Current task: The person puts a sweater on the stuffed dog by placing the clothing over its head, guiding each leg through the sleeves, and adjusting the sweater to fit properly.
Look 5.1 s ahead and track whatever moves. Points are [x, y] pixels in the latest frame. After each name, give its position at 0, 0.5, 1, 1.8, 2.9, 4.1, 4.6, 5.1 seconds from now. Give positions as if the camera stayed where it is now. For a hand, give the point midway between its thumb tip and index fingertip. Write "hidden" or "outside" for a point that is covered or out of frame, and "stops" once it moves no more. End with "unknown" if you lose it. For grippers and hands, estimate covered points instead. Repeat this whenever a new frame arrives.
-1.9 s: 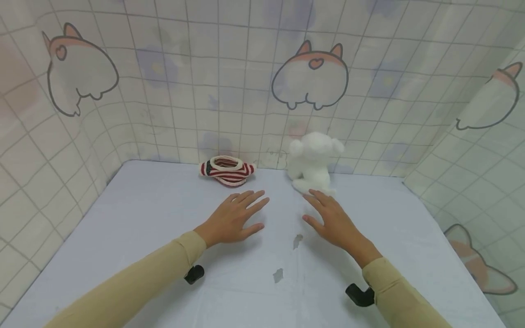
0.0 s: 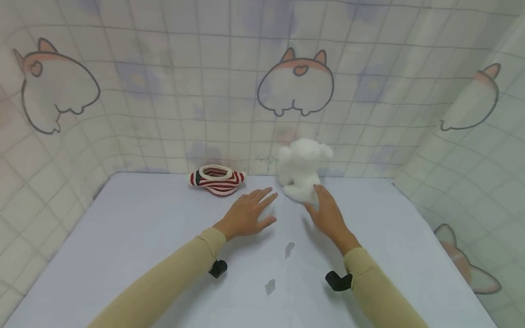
white stuffed dog: [302, 169] [302, 169] [302, 169] [303, 170] [297, 175] [280, 183] stops
left hand: [275, 204] [275, 202] [276, 197] [273, 193] [263, 181] [257, 176] [256, 182] [263, 186]
right hand: [308, 192] [309, 190] [307, 183] [306, 180] [298, 184] [280, 191] [282, 192] [282, 187]

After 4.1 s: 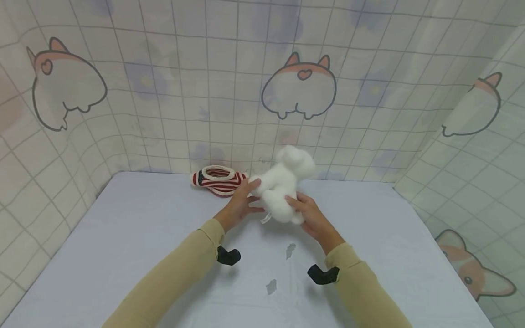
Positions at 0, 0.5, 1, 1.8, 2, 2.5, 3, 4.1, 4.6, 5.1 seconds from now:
white stuffed dog: [282, 184] [276, 186] [279, 184] [287, 182] [286, 180] [280, 183] [278, 188] [275, 196] stops
left hand: [260, 177] [258, 183] [266, 187] [267, 182] [267, 186] [267, 197] [264, 201] [254, 203] [236, 187] [229, 182]
right hand: [282, 193] [283, 193] [284, 188] [289, 187] [289, 187] [283, 196] [282, 201] [288, 209] [293, 210] [293, 215]

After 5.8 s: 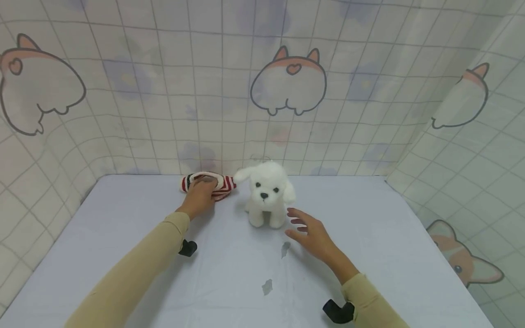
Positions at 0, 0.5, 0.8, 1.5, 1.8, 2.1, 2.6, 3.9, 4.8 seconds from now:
red and white striped sweater: [209, 185] [210, 196] [211, 203] [223, 227] [231, 239] [232, 241] [239, 242] [236, 243] [251, 230]
left hand: [217, 191] [216, 204] [216, 215] [233, 237] [240, 248] [243, 250] [234, 233] [227, 231] [240, 224]
right hand: [284, 218] [281, 219] [278, 220] [271, 223] [268, 225] [264, 225] [254, 225] [246, 233] [264, 227]

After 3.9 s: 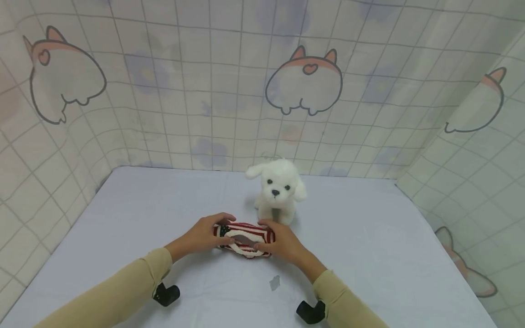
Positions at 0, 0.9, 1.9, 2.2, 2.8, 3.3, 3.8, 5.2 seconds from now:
white stuffed dog: [277, 192] [277, 192] [277, 192] [277, 192] [286, 195] [282, 205] [276, 206] [273, 202]
red and white striped sweater: [245, 239] [262, 227] [275, 202] [276, 198] [283, 199] [282, 195] [278, 190] [274, 205]
left hand: [237, 227] [250, 220] [260, 191] [264, 182] [273, 184] [271, 191] [267, 191] [264, 189]
right hand: [256, 230] [274, 225] [294, 191] [293, 187] [297, 187] [296, 193] [290, 193] [280, 191]

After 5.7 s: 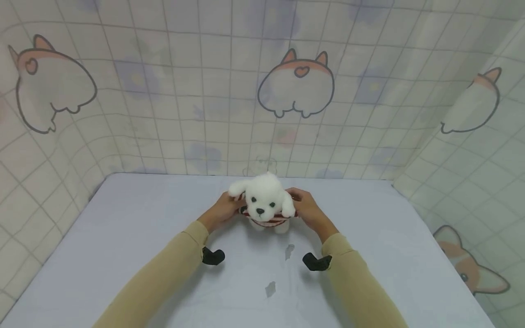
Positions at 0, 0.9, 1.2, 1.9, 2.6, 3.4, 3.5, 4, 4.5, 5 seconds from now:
white stuffed dog: [265, 201] [267, 202] [269, 201] [270, 202] [262, 218] [261, 219] [261, 219] [261, 220] [259, 222] [259, 224]
red and white striped sweater: [267, 220] [267, 215] [268, 215] [262, 205] [256, 217] stops
left hand: [252, 195] [255, 209] [257, 210] [247, 197] [246, 197] [241, 195] [241, 196] [240, 196] [239, 200] [242, 203]
right hand: [280, 195] [264, 179] [269, 177] [289, 187] [282, 205] [272, 188] [272, 189] [272, 192] [266, 199] [261, 201]

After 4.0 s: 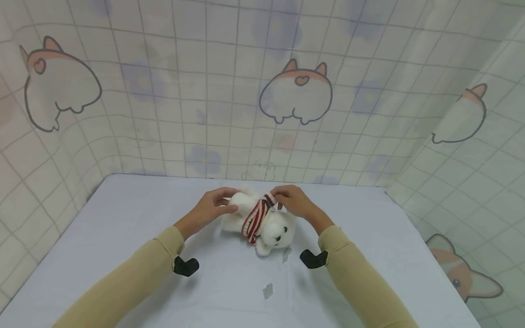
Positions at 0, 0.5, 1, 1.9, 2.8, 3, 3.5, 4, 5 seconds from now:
red and white striped sweater: [256, 219] [254, 220] [253, 221] [251, 221] [251, 224] [249, 226] stops
left hand: [240, 198] [238, 202] [241, 205] [252, 201] [251, 210] [247, 213] [239, 218] [240, 215] [256, 205]
right hand: [270, 195] [265, 202] [260, 204] stops

